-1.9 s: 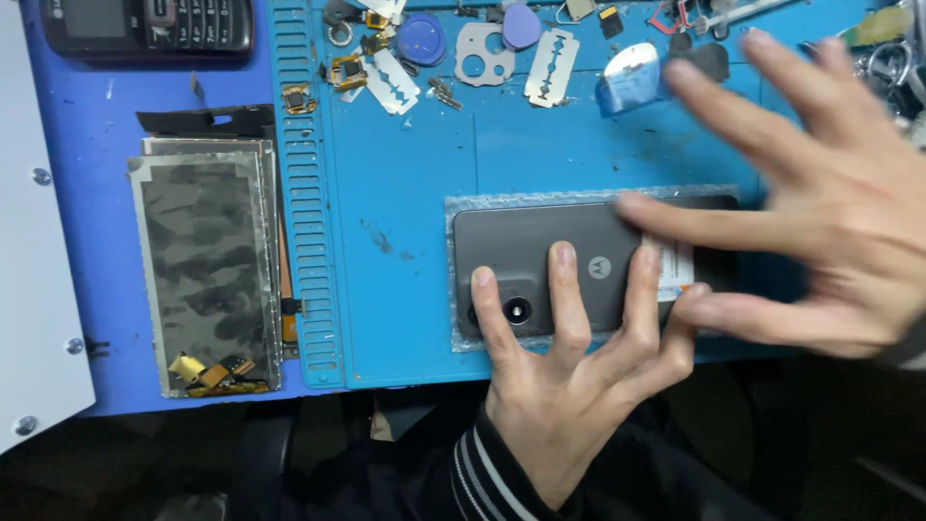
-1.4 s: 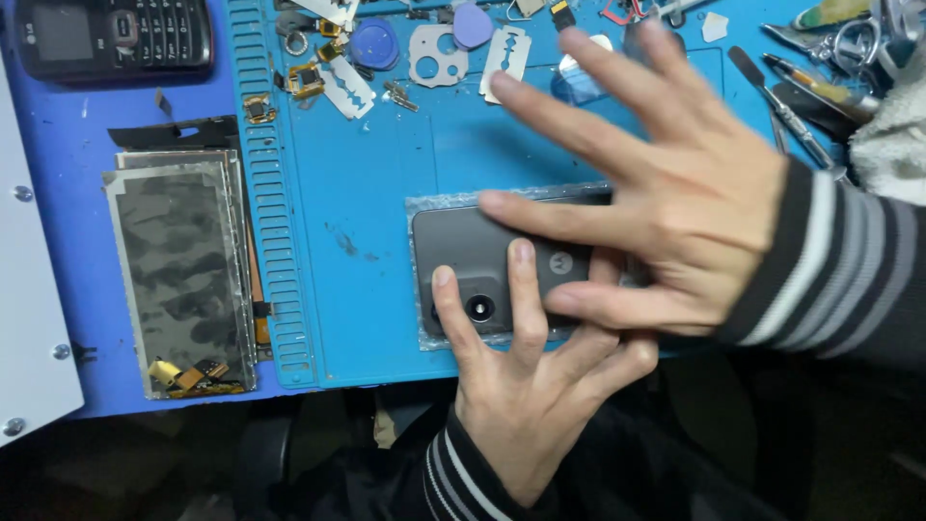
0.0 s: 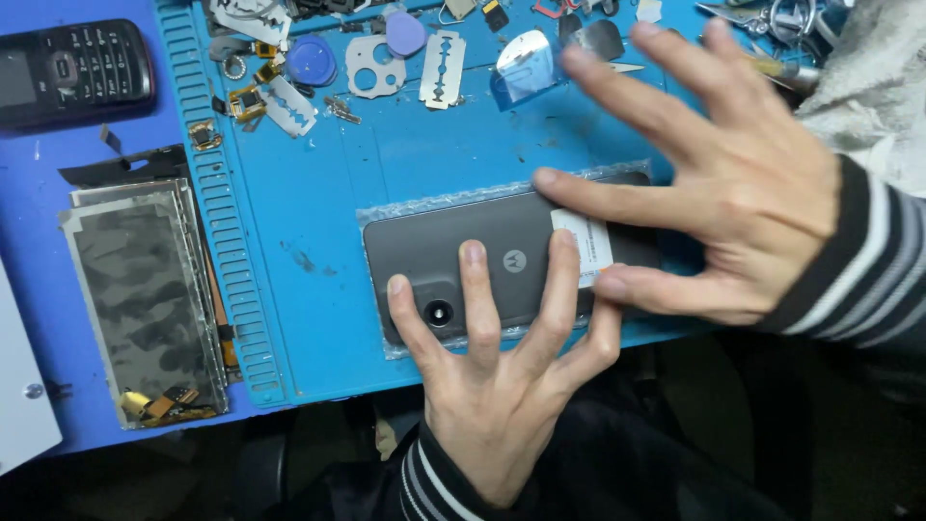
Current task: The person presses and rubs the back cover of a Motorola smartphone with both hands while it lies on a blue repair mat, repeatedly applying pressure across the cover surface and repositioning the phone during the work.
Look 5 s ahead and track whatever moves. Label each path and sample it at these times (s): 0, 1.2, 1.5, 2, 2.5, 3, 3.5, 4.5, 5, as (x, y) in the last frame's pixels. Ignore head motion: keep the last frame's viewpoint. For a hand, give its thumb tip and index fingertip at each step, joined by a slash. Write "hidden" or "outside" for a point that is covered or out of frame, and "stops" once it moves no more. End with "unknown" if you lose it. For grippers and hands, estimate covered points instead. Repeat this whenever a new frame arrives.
dark gray Motorola smartphone: (514, 260) (522, 275) (527, 280) (534, 283) (534, 285) (525, 277) (524, 261) (536, 258) (543, 266)
left hand: (580, 308)/(610, 271) (580, 319)/(628, 282) (578, 319)/(643, 287) (582, 324)/(649, 289) (575, 323)/(642, 286) (584, 338)/(650, 304) (571, 335)/(645, 297) (613, 278)/(651, 257) unknown
right hand: (630, 285)/(573, 177) (631, 295)/(658, 180) (650, 378)/(681, 269) (638, 323)/(677, 210) (636, 309)/(668, 194) (644, 341)/(677, 247) (645, 375)/(675, 307) unknown

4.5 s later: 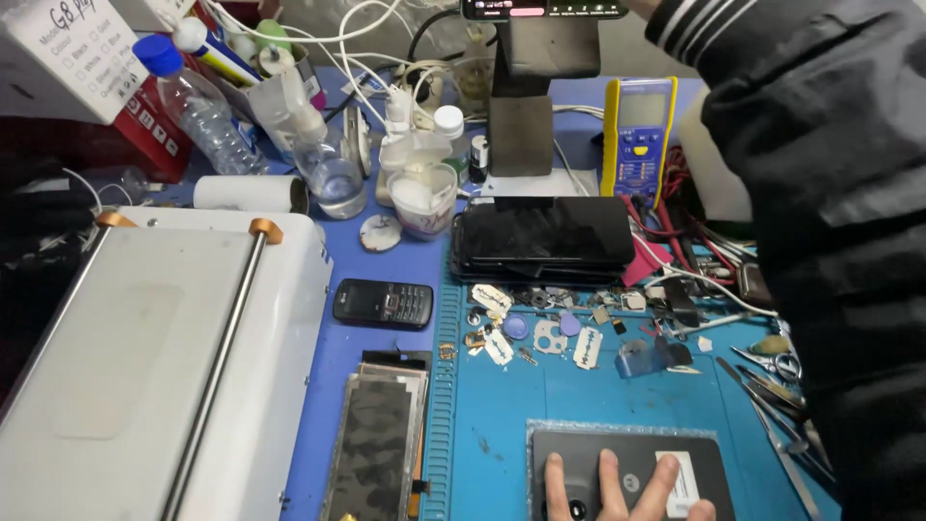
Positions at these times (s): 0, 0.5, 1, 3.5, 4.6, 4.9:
dark gray Motorola smartphone: (629, 479) (637, 484) (645, 489) (649, 484) (666, 498) (672, 500)

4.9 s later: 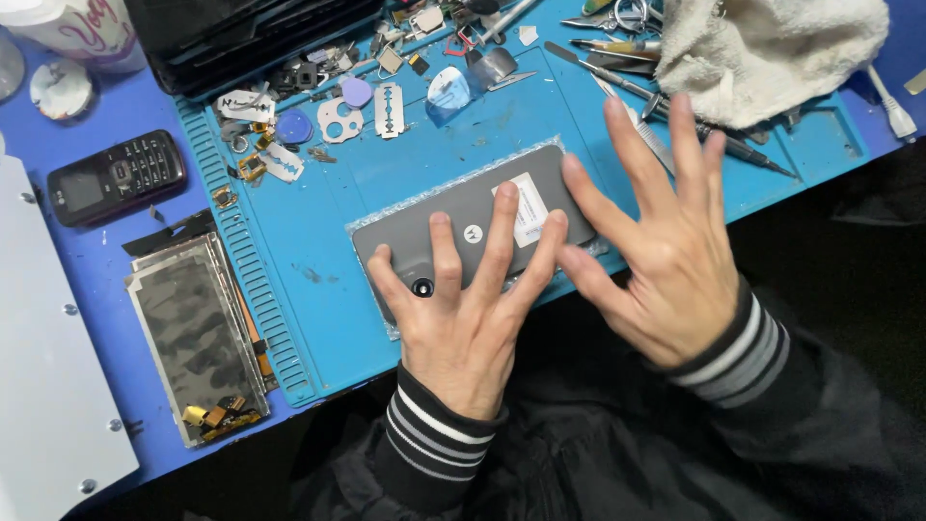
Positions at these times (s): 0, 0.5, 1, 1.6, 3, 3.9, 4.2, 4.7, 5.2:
dark gray Motorola smartphone: (472, 234) (465, 226) (460, 233) (481, 237) (467, 234) (480, 253) stops
left hand: (504, 265)/(552, 208) (508, 259)/(538, 207) (502, 263)/(545, 209) (532, 279)/(555, 226) (520, 285)/(544, 218) (524, 286)/(550, 241) (523, 284)/(564, 229) (526, 278)/(554, 231) (530, 284)/(550, 242)
right hand: (558, 257)/(561, 162) (539, 228)/(539, 135) (546, 266)/(544, 165) (599, 300)/(597, 224) (566, 274)/(559, 188) (557, 248)/(556, 165) (570, 273)/(573, 186) (558, 249)/(558, 168) (555, 246)/(557, 167)

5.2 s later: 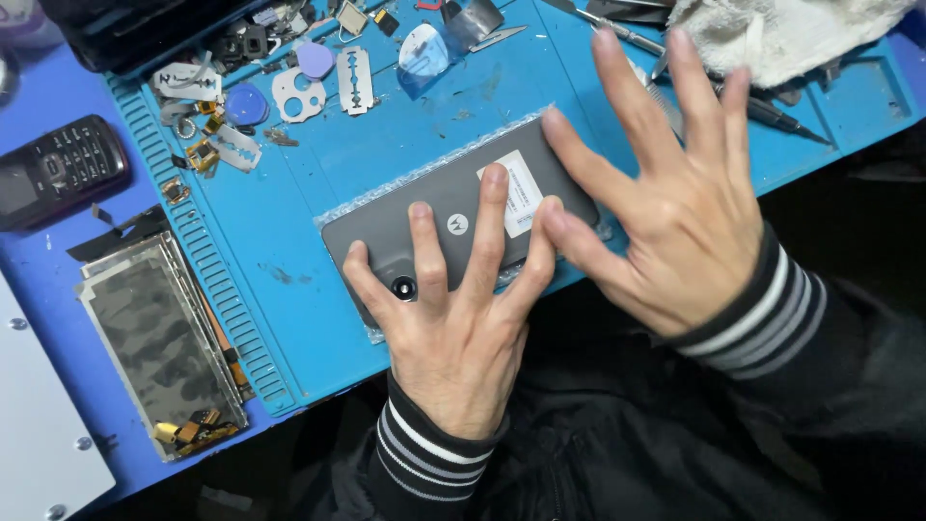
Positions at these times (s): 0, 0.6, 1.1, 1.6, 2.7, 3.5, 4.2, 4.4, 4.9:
left hand: (516, 255)/(538, 209) (516, 256)/(550, 200) (509, 253)/(553, 199) (520, 257)/(544, 205) (518, 262)/(548, 203) (527, 257)/(553, 200) (519, 261)/(537, 212) (525, 257)/(550, 201) (521, 257)/(554, 199)
right hand: (542, 215)/(545, 117) (548, 199)/(547, 107) (629, 336)/(613, 243) (547, 220)/(542, 119) (610, 325)/(589, 227) (606, 303)/(583, 203) (536, 206)/(529, 106) (602, 323)/(579, 218) (601, 326)/(584, 224)

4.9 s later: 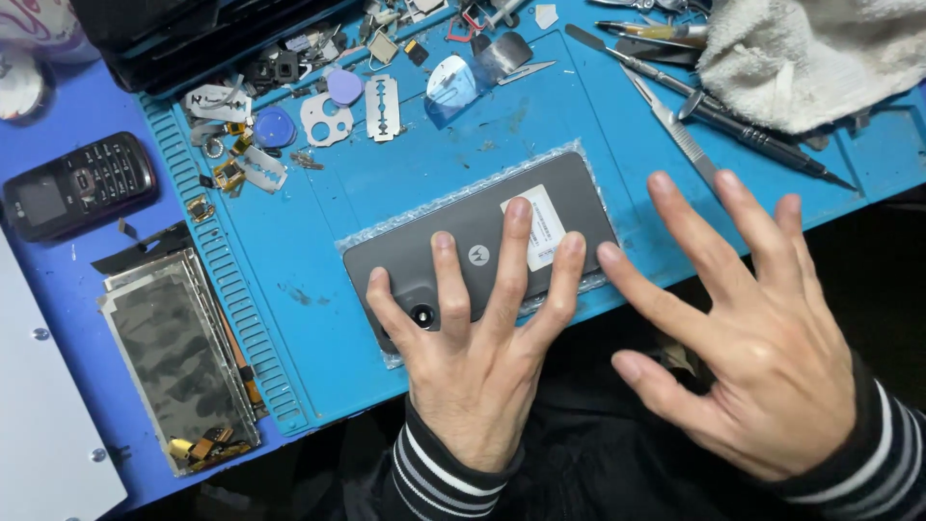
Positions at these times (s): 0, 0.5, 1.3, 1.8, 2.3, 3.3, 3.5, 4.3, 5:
left hand: (538, 284)/(575, 233) (540, 282)/(571, 234) (541, 284)/(570, 233) (539, 277)/(568, 239) (537, 276)/(552, 240) (533, 288)/(557, 244) (546, 296)/(557, 249) (541, 299)/(567, 248) (530, 289)/(561, 238)
right hand: (620, 363)/(605, 260) (623, 341)/(611, 245) (612, 322)/(600, 219) (615, 285)/(599, 213) (580, 239)/(563, 163) (615, 307)/(601, 230) (588, 282)/(577, 185) (592, 294)/(577, 206) (601, 371)/(580, 225)

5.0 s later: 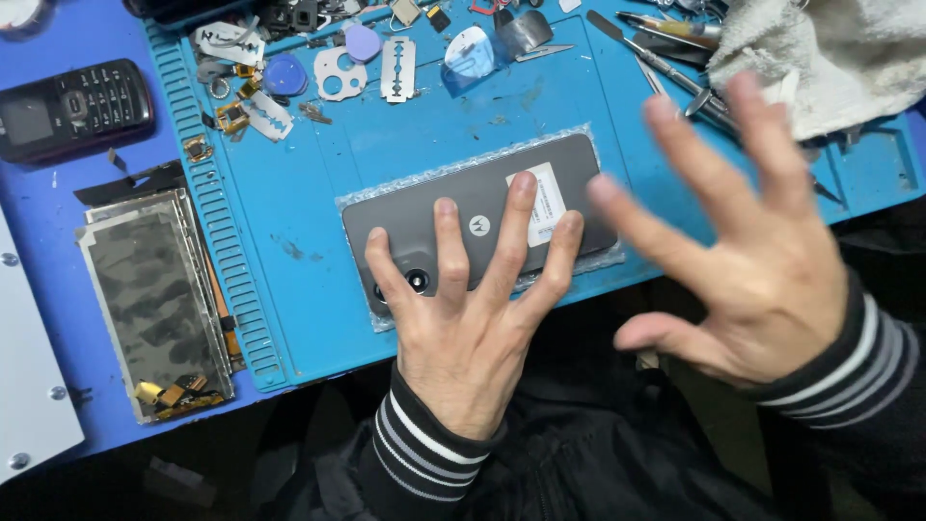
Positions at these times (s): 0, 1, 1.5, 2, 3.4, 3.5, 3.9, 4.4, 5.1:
dark gray Motorola smartphone: (479, 226) (481, 229) (477, 226) (477, 225) (482, 223) (484, 225) (485, 220) (487, 209) (486, 207)
left hand: (529, 260)/(570, 205) (531, 263)/(567, 208) (535, 265)/(568, 208) (525, 264)/(569, 209) (540, 262)/(578, 205) (545, 273)/(570, 219) (548, 253)/(576, 219) (543, 249)/(572, 217) (531, 280)/(581, 214)
right hand: (602, 338)/(594, 189) (614, 147)/(677, 118) (587, 261)/(593, 122) (611, 235)/(645, 123) (592, 260)/(599, 163) (574, 222)/(585, 129) (604, 269)/(610, 188) (612, 271)/(611, 201) (612, 300)/(607, 233)

